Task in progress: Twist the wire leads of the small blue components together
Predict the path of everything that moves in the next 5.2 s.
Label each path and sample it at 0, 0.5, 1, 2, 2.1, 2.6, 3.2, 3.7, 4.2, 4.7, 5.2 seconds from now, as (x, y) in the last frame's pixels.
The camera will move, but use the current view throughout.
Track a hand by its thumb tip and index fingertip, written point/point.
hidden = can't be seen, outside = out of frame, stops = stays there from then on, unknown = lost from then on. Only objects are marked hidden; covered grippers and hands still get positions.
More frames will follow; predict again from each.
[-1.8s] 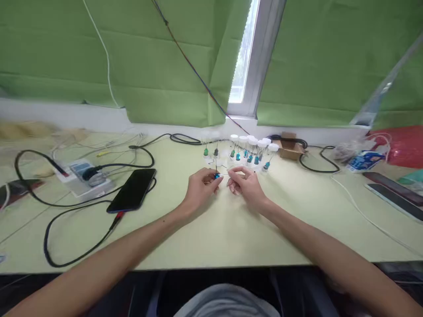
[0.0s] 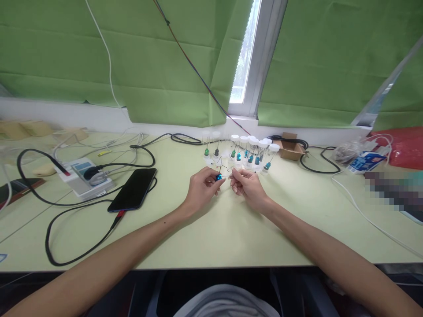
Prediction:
small blue component with wire lead: (219, 177) (219, 179) (218, 182) stops
left hand: (225, 180)/(222, 179) (226, 181)/(219, 183) (223, 184)/(221, 184) (152, 181)/(147, 178) (145, 182)/(143, 180) (153, 179)/(138, 169) (153, 176)/(142, 169) (126, 199)/(128, 189) (156, 157)/(161, 154) (206, 162)/(207, 171) (222, 187)/(220, 187)
right hand: (233, 168)/(233, 179) (231, 170)/(234, 183) (232, 173)/(237, 185) (233, 183)/(234, 187) (234, 183)/(233, 187) (234, 184)/(234, 187) (234, 184)/(233, 187) (234, 184)/(233, 187) (233, 183)/(233, 187) (235, 182)/(232, 185) (231, 179)/(229, 182)

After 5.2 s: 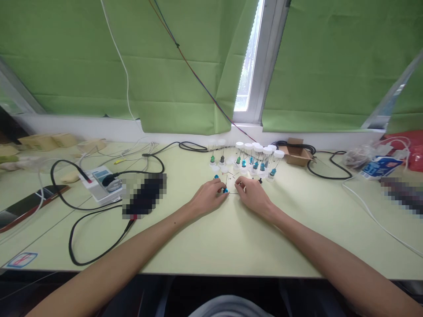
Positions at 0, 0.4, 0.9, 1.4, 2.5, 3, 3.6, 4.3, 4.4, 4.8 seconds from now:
small black knob piece: hidden hidden hidden (251, 189) hidden hidden hidden (248, 183) (246, 180) (231, 183)
left hand: (228, 193)/(226, 193) (229, 192)/(224, 192) (224, 192)/(222, 184) (226, 193)/(226, 193) (222, 179)/(222, 184) stops
right hand: (238, 185)/(236, 188) (237, 185)/(235, 188) (234, 194)/(232, 192) (251, 172)/(249, 174) (249, 188)/(254, 190) (248, 188)/(252, 189) (251, 189)/(253, 190) (250, 184)/(250, 184) (246, 180)/(248, 182) (233, 184)/(234, 183)

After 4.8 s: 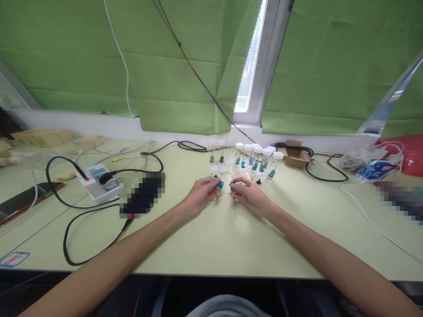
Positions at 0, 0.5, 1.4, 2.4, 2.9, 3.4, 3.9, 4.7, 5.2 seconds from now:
right hand: (232, 185)/(233, 184) (231, 187)/(229, 186) (226, 194)/(228, 194) (230, 186)/(230, 186) (229, 187)/(231, 187) (233, 184)/(232, 185) (232, 184)/(230, 183) (231, 184)/(233, 195) (229, 186)/(229, 183)

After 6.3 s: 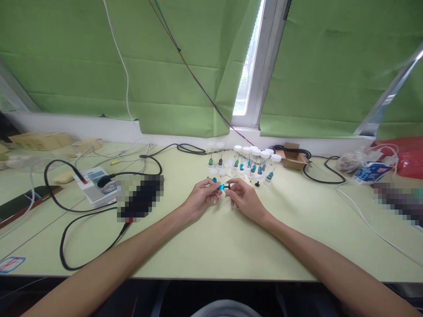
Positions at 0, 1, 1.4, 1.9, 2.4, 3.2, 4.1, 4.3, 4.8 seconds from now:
right hand: (227, 190)/(226, 185) (231, 186)/(227, 193) (227, 190)/(227, 190) (231, 185)/(231, 200) (228, 190)/(227, 190) (227, 190)/(227, 185) (229, 187)/(227, 190) (227, 191)/(227, 187) (229, 187)/(229, 200)

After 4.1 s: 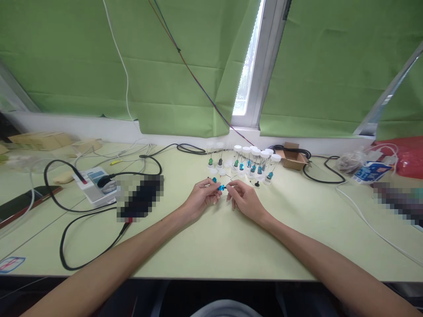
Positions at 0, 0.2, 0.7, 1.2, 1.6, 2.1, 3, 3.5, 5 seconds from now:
right hand: (229, 187)/(227, 190) (227, 191)/(227, 187) (229, 187)/(229, 200) (226, 192)/(226, 188) (228, 188)/(229, 199) (227, 191)/(227, 186) (227, 192)/(227, 185) (227, 188)/(228, 198) (226, 192)/(226, 190)

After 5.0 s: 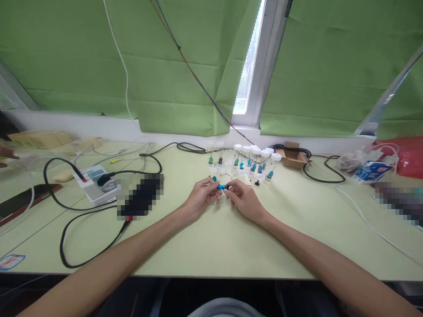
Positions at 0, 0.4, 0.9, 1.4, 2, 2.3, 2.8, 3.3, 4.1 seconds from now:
right hand: (225, 191)/(226, 189) (228, 187)/(230, 200) (226, 191)/(225, 190) (227, 188)/(229, 199) (226, 190)/(227, 187) (228, 187)/(229, 197) (226, 190)/(227, 188) (229, 186)/(230, 199) (228, 187)/(230, 200)

